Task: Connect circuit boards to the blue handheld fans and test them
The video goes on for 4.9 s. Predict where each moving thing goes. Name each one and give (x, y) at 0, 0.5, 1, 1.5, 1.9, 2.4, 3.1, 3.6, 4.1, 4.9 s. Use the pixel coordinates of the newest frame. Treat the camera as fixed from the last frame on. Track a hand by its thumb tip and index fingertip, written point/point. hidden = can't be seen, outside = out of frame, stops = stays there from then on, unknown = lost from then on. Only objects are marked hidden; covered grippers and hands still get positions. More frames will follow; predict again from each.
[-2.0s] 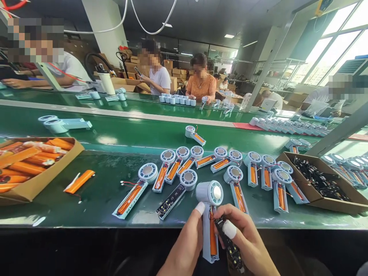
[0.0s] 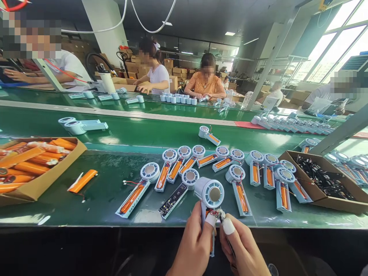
blue handheld fan: (209, 211) (208, 213) (206, 206) (206, 207) (208, 208) (207, 204) (210, 199) (213, 202) (209, 202) (218, 193)
black circuit board: (224, 228) (225, 229) (215, 226) (211, 227) (210, 227) (209, 223) (212, 215) (214, 216) (212, 214) (221, 202)
left hand: (210, 213)/(206, 200) (206, 211)/(207, 199) (207, 213)/(197, 201) (204, 207)/(204, 195) (205, 205)/(206, 198) (203, 203)/(204, 193) (213, 197)/(215, 190) unknown
right hand: (223, 220)/(223, 242) (224, 234)/(219, 212) (217, 234)/(213, 207) (211, 237)/(210, 204) (216, 249)/(210, 205) (209, 241)/(212, 201) (215, 230)/(213, 199) (218, 226)/(214, 198) (215, 228)/(212, 201) (229, 211)/(223, 191)

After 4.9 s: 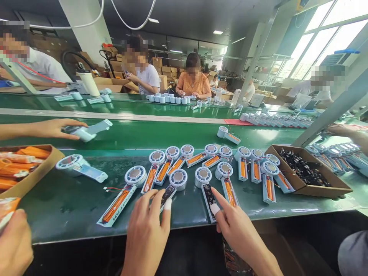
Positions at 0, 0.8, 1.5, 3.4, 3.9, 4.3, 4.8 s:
blue handheld fan: (207, 192) (197, 192) (196, 187) (193, 170) (181, 122) (199, 114) (209, 112)
black circuit board: (209, 201) (200, 201) (199, 197) (195, 178) (203, 137) (207, 127) (212, 115)
blue handheld fan with circuit board: (171, 190) (172, 191) (171, 189) (170, 176) (186, 136) (196, 120) (204, 117)
left hand: (168, 203)/(168, 192) (168, 214)/(171, 202) (170, 208)/(173, 195) (176, 216)/(178, 193) unknown
right hand: (218, 209)/(212, 190) (210, 217)/(208, 198) (208, 211)/(205, 190) (190, 212)/(199, 192) (208, 155)/(212, 160) (204, 118)/(207, 121) (230, 186)/(229, 173)

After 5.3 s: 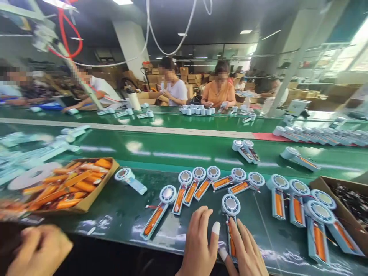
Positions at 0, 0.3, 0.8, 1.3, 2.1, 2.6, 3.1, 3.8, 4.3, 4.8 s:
blue handheld fan: (232, 222) (229, 226) (226, 216) (221, 212) hidden hidden (227, 217) (228, 221) stops
blue handheld fan: (247, 183) (247, 183) (249, 185) (248, 214) hidden hidden (241, 212) stops
blue handheld fan: (159, 211) (159, 211) (159, 211) (159, 211) (158, 213) (152, 201) (149, 192) stops
blue handheld fan: (181, 191) (181, 191) (181, 191) (181, 191) (181, 191) (181, 191) (181, 191) (187, 190) (197, 189) (195, 191)
blue handheld fan: (207, 182) (207, 182) (207, 182) (207, 182) (207, 182) (207, 182) (207, 182) (207, 182) (221, 186) (219, 183)
left hand: (211, 225)/(213, 211) (200, 238)/(207, 226) (231, 241)/(223, 213) (224, 228)/(221, 210) (149, 226)/(145, 217) (140, 221)/(142, 212) (174, 207)/(172, 197) (191, 203)/(187, 189) (198, 200)/(194, 187) (227, 230)/(222, 211)
right hand: (233, 247)/(230, 221) (250, 195)/(248, 186) (241, 184)/(248, 184) (243, 225)/(249, 215) unknown

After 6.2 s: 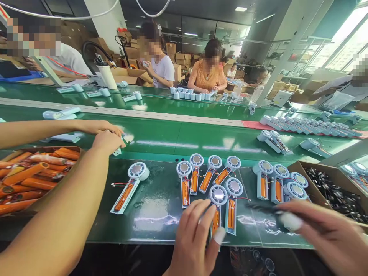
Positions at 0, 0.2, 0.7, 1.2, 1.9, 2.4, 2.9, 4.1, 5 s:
black circuit board: hidden (218, 223) (199, 213) (198, 209) (199, 213) (204, 215) (201, 213) (206, 214) (205, 216)
left hand: (213, 229)/(217, 209) (210, 231)/(216, 211) (206, 209)/(208, 206) (212, 208)/(212, 212) (210, 212)/(211, 209) (207, 213)/(208, 225) (201, 215)/(207, 221) (197, 218)/(204, 227) (203, 218)/(210, 217)

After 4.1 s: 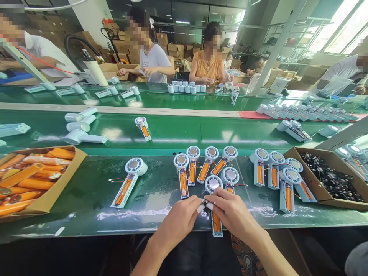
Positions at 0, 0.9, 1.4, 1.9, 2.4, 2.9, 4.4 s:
black circuit board: (204, 203) (203, 205) (203, 204) (204, 202) (199, 205) (199, 211) (199, 208)
left hand: (195, 207)/(202, 215) (201, 206)/(208, 206) (201, 206)/(209, 202) (204, 205)/(211, 205) (201, 207)/(203, 196) (200, 210)/(207, 199) (200, 210)/(208, 195)
right hand: (213, 202)/(203, 200) (212, 204)/(201, 203) (217, 206)/(203, 196) (214, 205)/(207, 206) (216, 202)/(208, 200) (216, 200)/(209, 201) (228, 209)/(220, 213)

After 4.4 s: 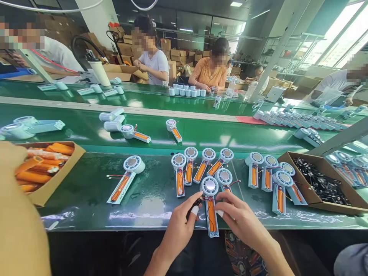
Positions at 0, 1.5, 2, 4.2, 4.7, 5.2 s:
blue handheld fan: (210, 205) (208, 205) (208, 205) (208, 205) (208, 204) (205, 214)
black circuit board: (194, 207) (197, 202) (199, 200) (190, 209) (220, 228) (221, 230)
left hand: (196, 209)/(204, 194) (193, 208)/(202, 198) (197, 206)/(205, 199) (199, 208)/(204, 205) (195, 211)/(205, 207) (209, 205)/(214, 211)
right hand: (222, 208)/(214, 212) (208, 198)/(202, 199) (208, 198)/(204, 197) unknown

